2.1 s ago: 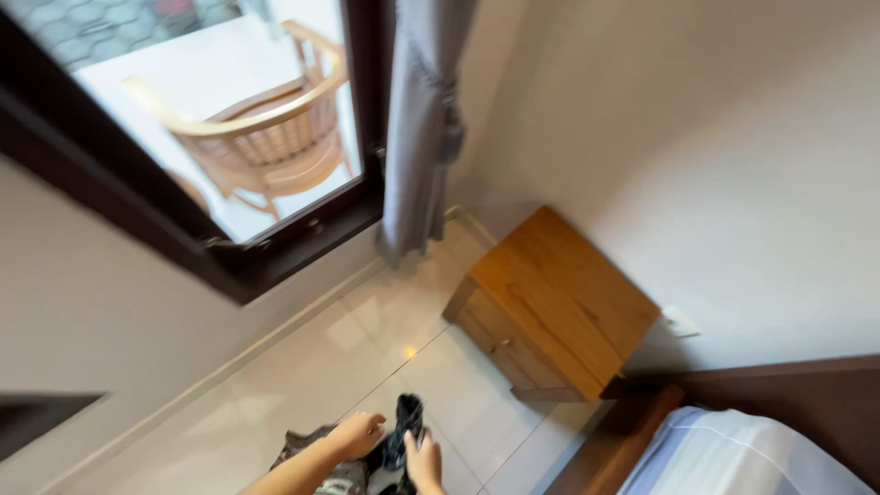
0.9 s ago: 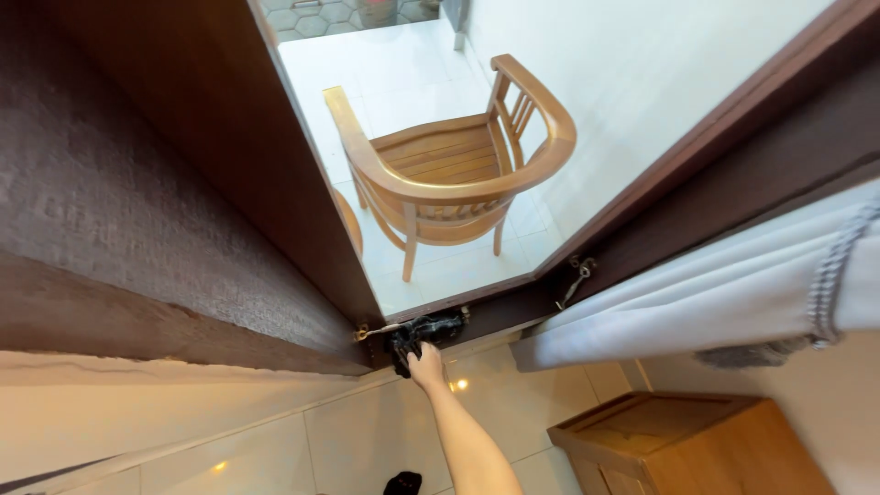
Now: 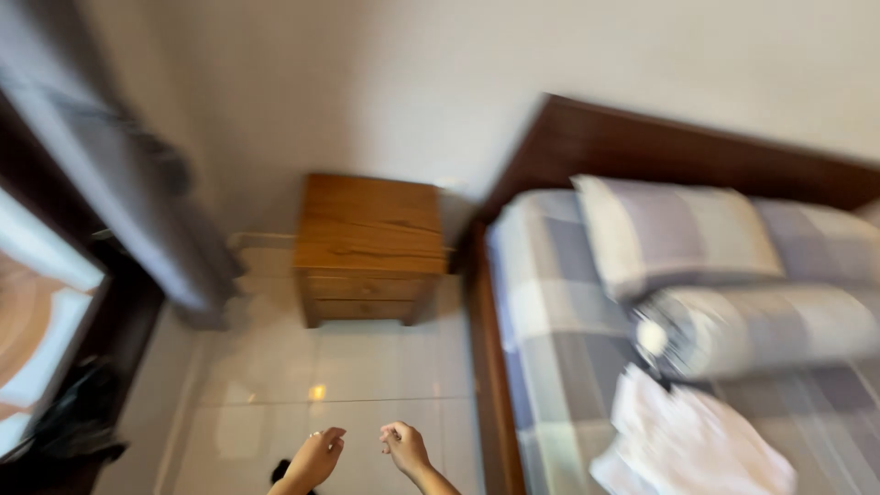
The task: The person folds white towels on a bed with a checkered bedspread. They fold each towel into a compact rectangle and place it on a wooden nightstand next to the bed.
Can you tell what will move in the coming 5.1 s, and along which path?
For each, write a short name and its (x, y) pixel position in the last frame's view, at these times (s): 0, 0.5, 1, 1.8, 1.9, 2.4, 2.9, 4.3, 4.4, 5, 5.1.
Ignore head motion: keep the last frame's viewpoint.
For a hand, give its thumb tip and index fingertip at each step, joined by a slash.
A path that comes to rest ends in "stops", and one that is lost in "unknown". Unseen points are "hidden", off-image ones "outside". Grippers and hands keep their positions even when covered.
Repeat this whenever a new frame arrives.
small white towel: hidden (534, 319) (534, 319) (534, 319) (546, 314) (651, 458) (585, 490) (557, 475) (547, 479) (575, 486) (577, 487)
left hand: (341, 438)/(343, 431) (415, 364)/(419, 359) (507, 308)/(514, 286) (533, 328)/(536, 289) (547, 327)/(547, 293) (698, 428)/(712, 428) outside (535, 429)/(553, 413) (532, 425)/(541, 407) (532, 420)/(546, 437) (538, 428)/(550, 437)
right hand: (388, 431)/(384, 433) (454, 390)/(449, 387) (532, 392)/(527, 387) (545, 427)/(538, 419) (539, 433)/(534, 426) (606, 480)/(611, 472) outside outside outside outside outside

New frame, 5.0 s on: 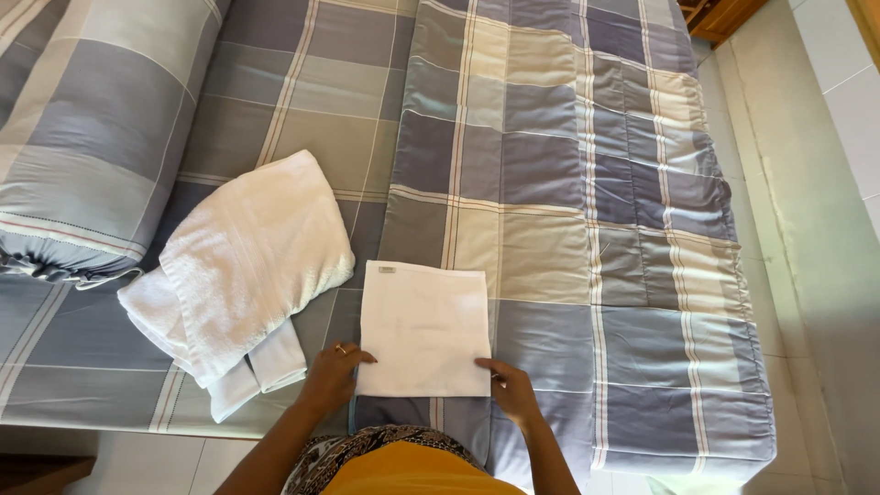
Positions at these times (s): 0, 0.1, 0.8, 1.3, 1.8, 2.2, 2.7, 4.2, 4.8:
small white towel: (425, 330) (425, 332) (432, 324) (432, 317) (431, 325) (425, 324) (423, 318) outside outside
left hand: (349, 373)/(370, 361) (358, 371)/(369, 361) (372, 334)/(364, 340) (383, 283)/(372, 264) (368, 316)/(370, 300) (361, 322)/(378, 304) (389, 340)/(405, 300) outside outside
right hand: (486, 381)/(475, 361) (490, 377)/(478, 362) (484, 346)/(492, 354) (484, 295)/(498, 276) (492, 325)/(488, 320) (493, 331)/(482, 315) (441, 347)/(444, 309) (115, 467)/(123, 459) outside

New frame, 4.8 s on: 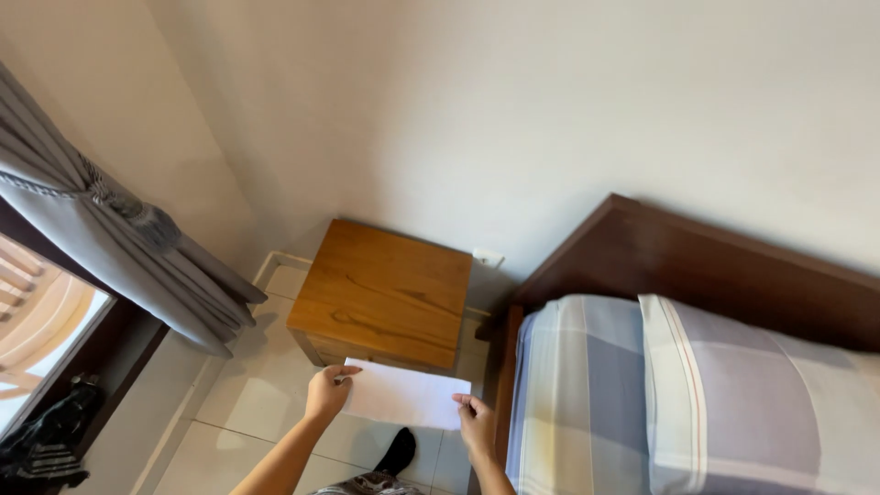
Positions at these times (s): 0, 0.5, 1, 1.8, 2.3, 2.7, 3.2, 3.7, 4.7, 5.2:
small white towel: (404, 395) (379, 278) (359, 247) (363, 240) (362, 237) (363, 230) (363, 230) (363, 230) hidden hidden
left hand: (348, 379)/(355, 369) (330, 292)/(339, 276) (317, 263)/(330, 254) (315, 303)/(342, 277) (316, 295)/(340, 267) (312, 308)/(329, 270) (300, 319)/(308, 283) (325, 321)/(332, 286) (487, 494)/outside outside
right hand: (460, 402)/(453, 394) (427, 312)/(422, 305) (409, 287)/(404, 280) (367, 307)/(383, 284) (366, 307)/(382, 281) (375, 325)/(398, 304) (385, 346)/(403, 319) (389, 353)/(407, 332) outside outside

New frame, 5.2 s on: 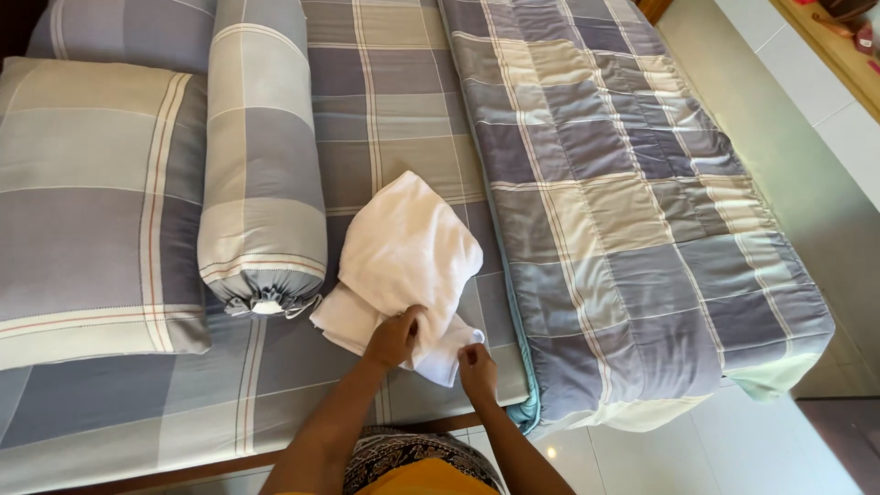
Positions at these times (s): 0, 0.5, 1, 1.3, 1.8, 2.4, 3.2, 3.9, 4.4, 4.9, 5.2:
small white towel: (465, 341) (446, 338) (510, 364) (546, 349) (588, 283) (521, 353) stops
left hand: (413, 332)/(423, 309) (419, 303)/(425, 283) (523, 313)/(517, 304) (511, 306)/(495, 299) (523, 276)/(531, 267) (457, 389)/(468, 385) (471, 349)/(467, 350) (477, 325)/(472, 301) (477, 306)/(484, 295) (473, 327)/(480, 317) (469, 336)/(479, 326)
right hand: (459, 352)/(462, 351) (445, 341)/(451, 341) (526, 315)/(525, 317) (563, 311)/(572, 315) (646, 314)/(649, 306) (564, 433)/(561, 427) (568, 395)/(567, 403) (576, 368)/(585, 371) (574, 349)/(577, 339) (580, 377)/(578, 370) (577, 383)/(574, 376)

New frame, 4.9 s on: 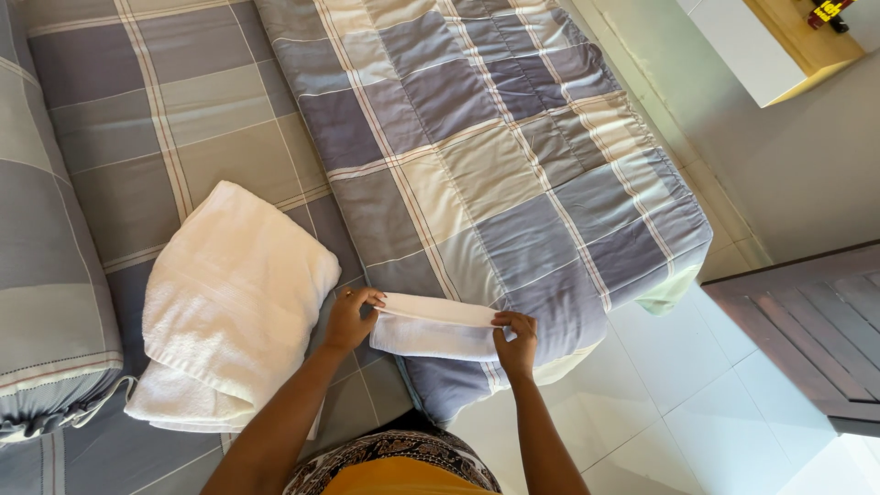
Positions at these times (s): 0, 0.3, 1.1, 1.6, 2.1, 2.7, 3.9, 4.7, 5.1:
small white towel: (435, 327) (437, 328) (436, 332) (427, 327) (433, 327) (400, 326) outside outside outside
left hand: (375, 310)/(379, 298) (373, 320)/(380, 307) (380, 337)/(388, 317) (410, 355)/(405, 301) (365, 335)/(385, 303) (329, 318)/(318, 303) outside outside outside
right hand: (498, 328)/(495, 323) (497, 335)/(492, 329) (484, 336)/(482, 325) (434, 337)/(450, 303) (475, 356)/(474, 312) (450, 288)/(456, 300) outside outside outside

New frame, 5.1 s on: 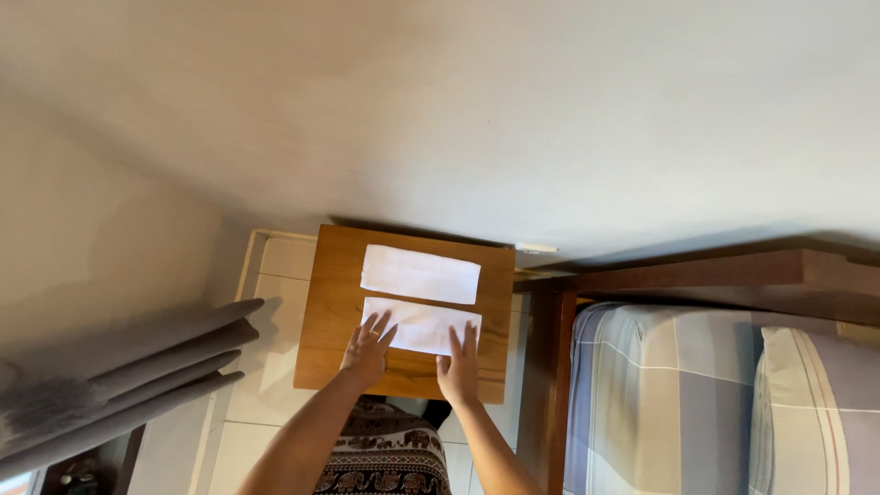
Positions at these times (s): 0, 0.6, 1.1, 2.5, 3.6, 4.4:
small white towel: (421, 326) (411, 316) (416, 316) (461, 361) (461, 361) hidden
left hand: (378, 351)/(394, 322) (361, 351)/(385, 317) (363, 355)/(386, 316) (376, 401)/(392, 381) outside outside
right hand: (440, 353)/(452, 325) (426, 351)/(437, 319) (435, 346)/(441, 312) (443, 433)/(460, 401) outside outside

